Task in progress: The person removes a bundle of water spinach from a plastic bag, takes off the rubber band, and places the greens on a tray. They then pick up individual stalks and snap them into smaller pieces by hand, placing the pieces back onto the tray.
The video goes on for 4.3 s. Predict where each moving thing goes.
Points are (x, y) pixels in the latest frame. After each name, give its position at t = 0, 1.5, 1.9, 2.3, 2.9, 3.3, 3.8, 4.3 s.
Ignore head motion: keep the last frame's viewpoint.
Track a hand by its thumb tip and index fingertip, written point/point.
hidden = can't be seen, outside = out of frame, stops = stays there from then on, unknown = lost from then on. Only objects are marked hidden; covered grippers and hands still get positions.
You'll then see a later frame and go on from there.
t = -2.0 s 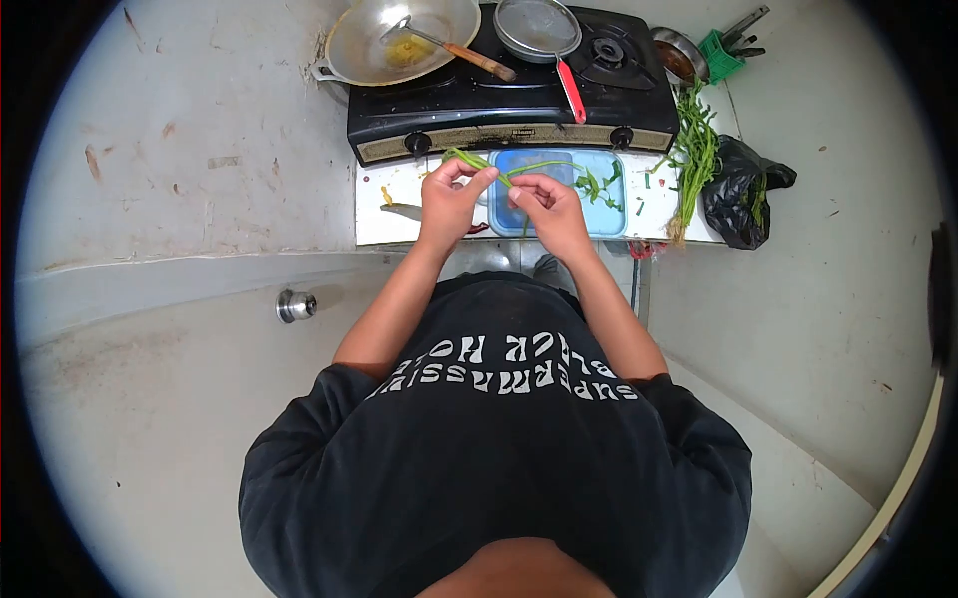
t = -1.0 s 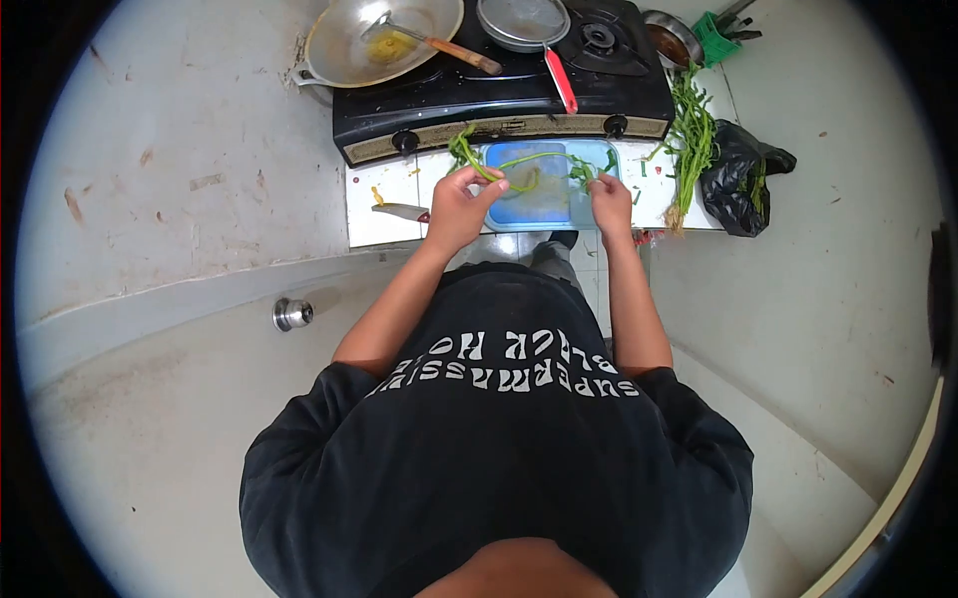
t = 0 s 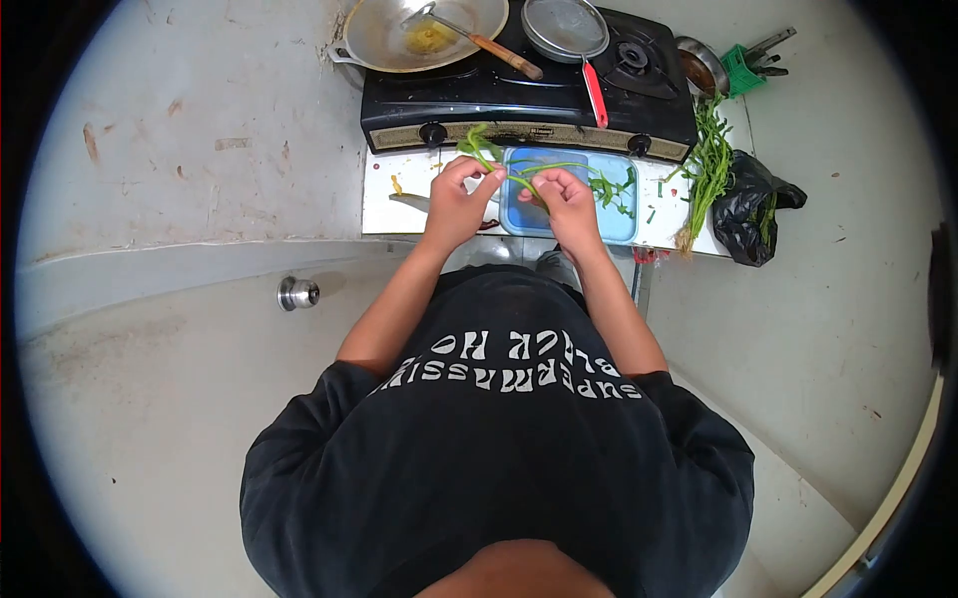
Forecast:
water spinach stalk: (513, 178) (518, 187) (520, 193) (511, 194) (546, 187) (558, 189) (559, 189) (540, 197)
left hand: (503, 179)/(503, 175) (501, 160)/(507, 154) (505, 189)/(505, 171) (502, 197)/(488, 156) (542, 181)/(530, 145) (549, 169)/(539, 142) (547, 183)/(535, 141) (531, 195)/(508, 141)
right hand: (534, 181)/(526, 182) (548, 221)/(538, 215) (529, 201)/(525, 198) (534, 189)/(527, 192) (601, 196)/(617, 177) (582, 206)/(576, 197) (568, 198)/(565, 195) (551, 199)/(546, 195)

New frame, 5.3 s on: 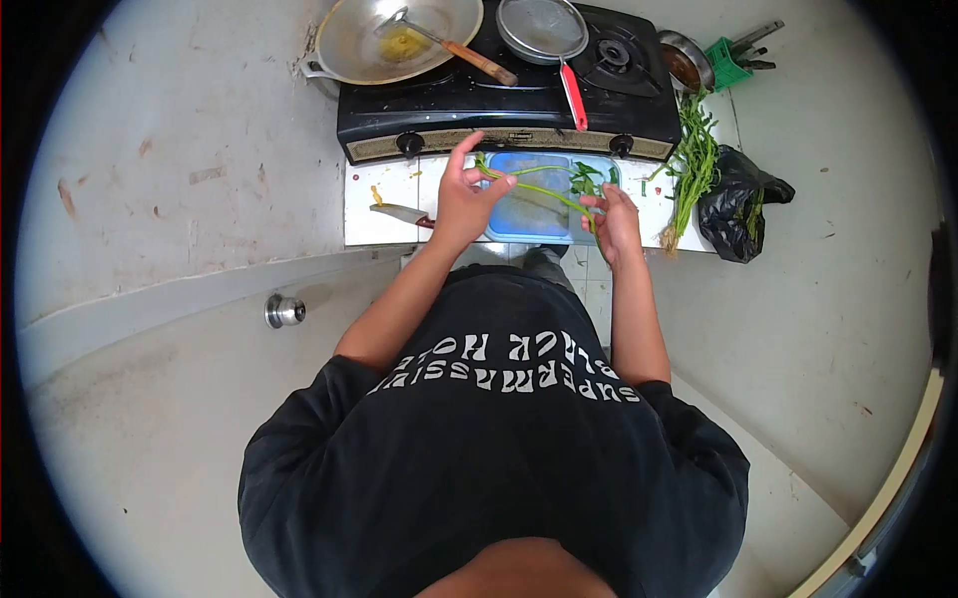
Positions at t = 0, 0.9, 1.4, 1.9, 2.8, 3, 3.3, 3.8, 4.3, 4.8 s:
water spinach stalk: (542, 190) (529, 192) (504, 205) (506, 211) (646, 206) (665, 213) (669, 212) (670, 217) (665, 215) (660, 218)
left hand: (512, 182)/(482, 137) (510, 180)/(489, 136) (491, 203)/(468, 146) (489, 203)/(459, 153) (600, 195)/(573, 144) (628, 219)/(617, 155) (632, 221)/(623, 154) (609, 209)/(592, 155) (625, 204)/(626, 181) (620, 210)/(615, 201)
right hand: (603, 185)/(597, 184) (532, 203)/(533, 197) (506, 212)/(501, 210) (513, 203)/(508, 202) (645, 193)/(644, 192) (645, 202)/(650, 191) (650, 207)/(657, 193) (659, 199)/(665, 188) (656, 201)/(643, 195) (647, 214)/(640, 210)

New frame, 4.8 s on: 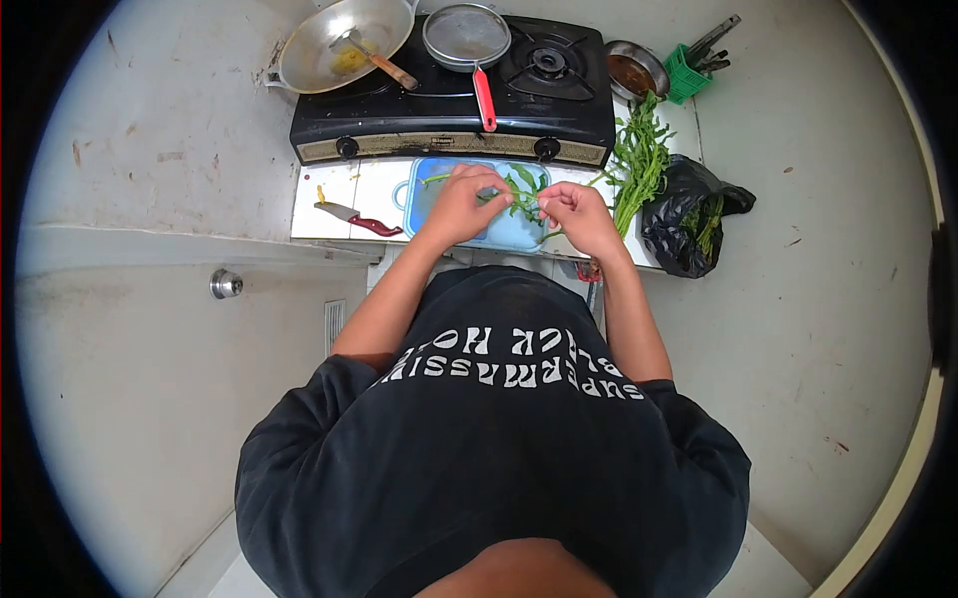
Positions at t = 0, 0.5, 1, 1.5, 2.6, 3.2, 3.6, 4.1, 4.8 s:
water spinach stalk: (557, 209) (552, 211) (615, 200) (569, 188) (464, 177) (432, 166) (437, 160) stops
left hand: (507, 200)/(504, 192) (499, 199)/(495, 192) (494, 168)/(490, 164) (528, 247)/(538, 222) (434, 182)/(437, 169) (410, 177)/(411, 169) (422, 172)/(421, 164) (437, 180)/(438, 155) (529, 211)/(530, 186)
right hand: (541, 205)/(536, 203) (537, 201)/(532, 203) (603, 183)/(596, 182) (585, 152)/(579, 148) (508, 195)/(514, 187) (461, 181)/(462, 164) (473, 164)/(473, 161) (534, 196)/(545, 183) (645, 202)/(647, 203)

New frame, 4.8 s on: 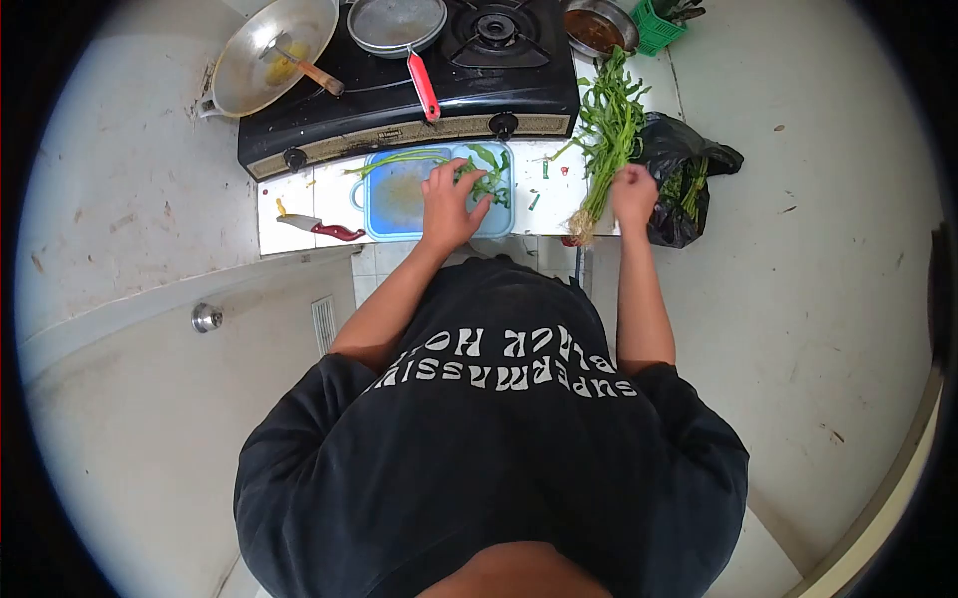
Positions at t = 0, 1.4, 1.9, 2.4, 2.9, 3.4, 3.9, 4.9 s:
water spinach stalk: hidden (508, 204) (426, 207) (359, 200) (339, 195) (302, 178) (318, 181) (347, 162)
left hand: (487, 200)/(484, 174) (492, 190)/(495, 185) (399, 199)/(403, 191) (345, 193)/(347, 187) (296, 173)/(300, 169) (288, 177)/(294, 172) (279, 166)/(291, 148) (314, 154)/(309, 152)
right hand: (619, 171)/(622, 171) (538, 200)/(526, 198) (446, 202)/(441, 206) (455, 184)/(453, 182) (366, 201)/(364, 196) (415, 178)/(446, 162) (358, 200)/(359, 197) (372, 170)/(373, 166)

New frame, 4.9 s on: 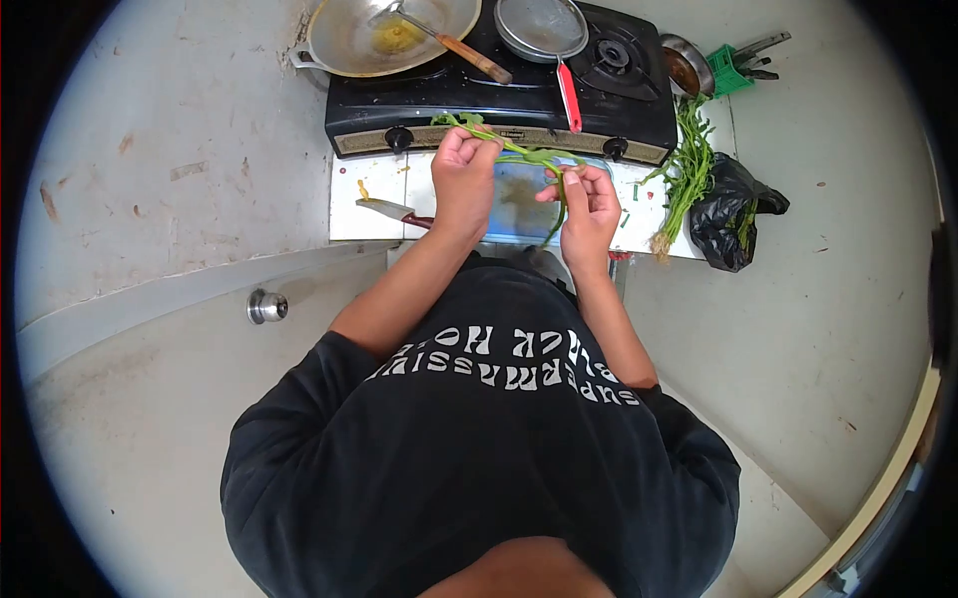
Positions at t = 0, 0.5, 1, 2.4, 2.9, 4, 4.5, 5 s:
water spinach stalk: (539, 160) (575, 157) (601, 199) (615, 191) (613, 190) (607, 196) (593, 192) (603, 205)
left hand: (498, 142)/(491, 137) (569, 149)/(558, 135) (598, 188)/(598, 179) (615, 184)/(605, 178) (588, 177)/(584, 170) (603, 193)/(584, 153) (582, 185)/(552, 145) (596, 192)/(565, 143)
right hand: (565, 175)/(563, 171) (608, 190)/(614, 170) (603, 200)/(594, 192) (626, 201)/(632, 192) (633, 204)/(628, 198) (607, 224)/(607, 215) (648, 182)/(644, 186) (600, 213)/(591, 182)

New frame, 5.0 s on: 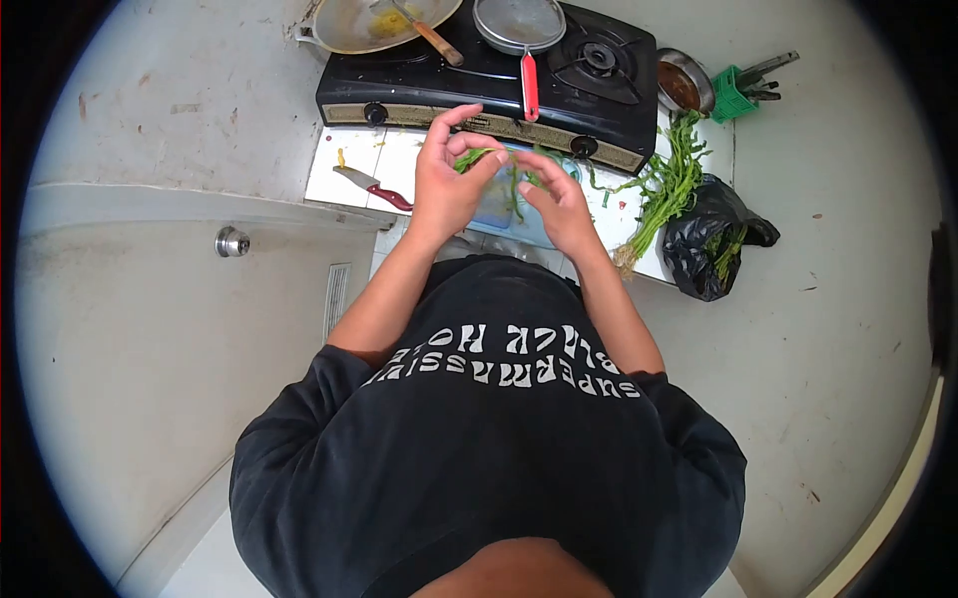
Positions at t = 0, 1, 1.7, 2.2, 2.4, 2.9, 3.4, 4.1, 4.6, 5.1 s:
water spinach stalk: (512, 173) (461, 131) (539, 138) (532, 165) (520, 159) (477, 148) (483, 163) (435, 122) (463, 141) (474, 146)
left hand: (503, 158)/(477, 110) (459, 143)/(445, 74) (468, 155)/(464, 90) (523, 169)/(543, 153) (507, 166)/(517, 154) (477, 163)/(481, 148) (464, 137)/(465, 128) (398, 136)/(397, 134) (390, 150)/(390, 148) (468, 156)/(469, 151)
right hand: (519, 188)/(517, 157) (486, 156)/(485, 150) (572, 150)/(569, 147) (544, 186)/(542, 184) (533, 184)/(533, 182) (497, 166)/(496, 164) (501, 166)/(504, 167) (507, 105)/(506, 101) (520, 159)/(529, 146) (565, 206)/(588, 196)

